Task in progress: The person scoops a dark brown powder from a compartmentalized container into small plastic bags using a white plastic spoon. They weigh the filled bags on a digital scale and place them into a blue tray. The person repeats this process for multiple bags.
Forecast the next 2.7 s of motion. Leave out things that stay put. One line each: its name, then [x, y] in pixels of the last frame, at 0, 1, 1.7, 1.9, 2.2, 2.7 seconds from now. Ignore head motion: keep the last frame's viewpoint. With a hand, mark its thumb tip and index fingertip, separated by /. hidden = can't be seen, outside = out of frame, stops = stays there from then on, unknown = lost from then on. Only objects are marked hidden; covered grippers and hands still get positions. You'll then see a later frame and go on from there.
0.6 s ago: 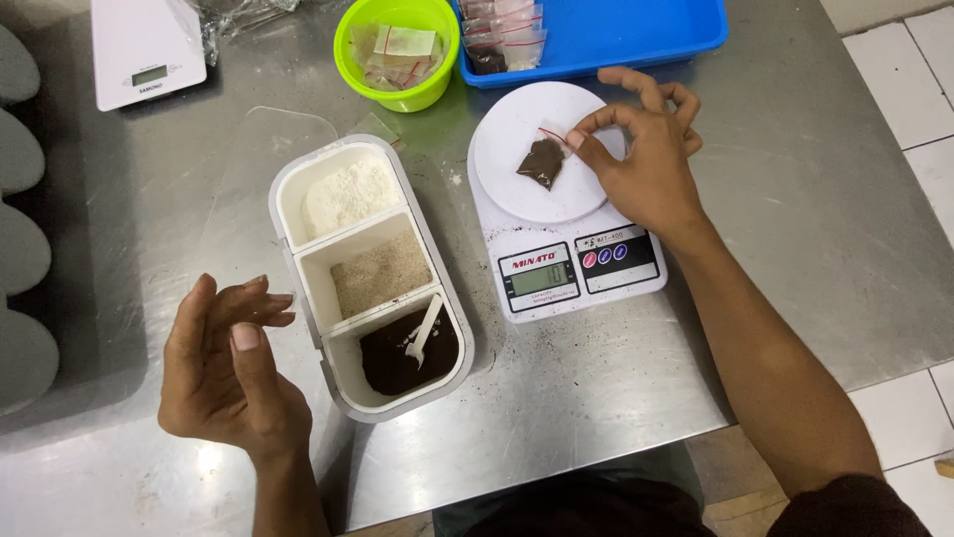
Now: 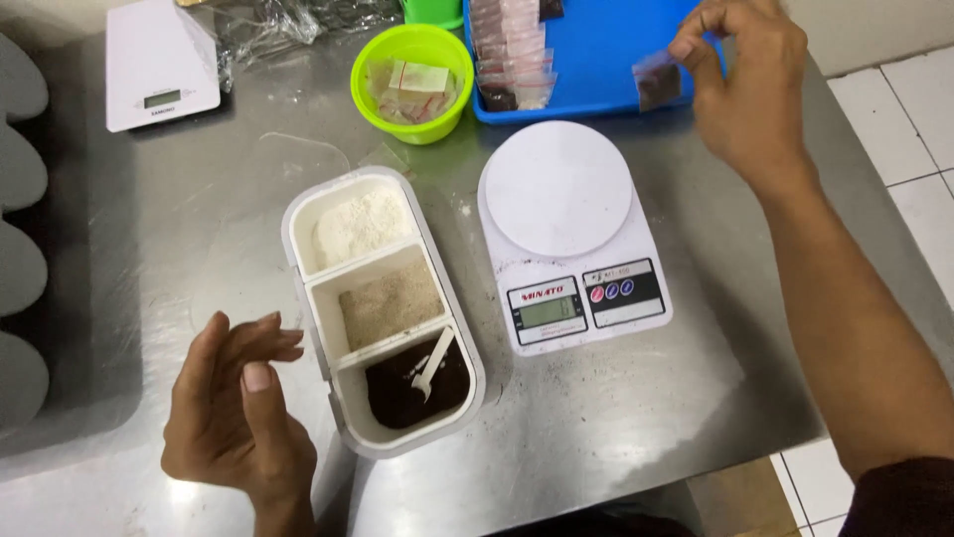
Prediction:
small plastic bag of dark brown powder: [657, 82] outside [539, 5] stops
left hand: [254, 362]/[217, 319] [268, 374]/[240, 323] [253, 346]/[225, 307] [292, 356]/[310, 365] [369, 414]/[389, 371] [374, 384]/[361, 361]
right hand: [677, 34]/[682, 53] outside [549, 5]/outside [502, 88]/[507, 99] [430, 272]/[427, 250] [433, 104]/[437, 96]

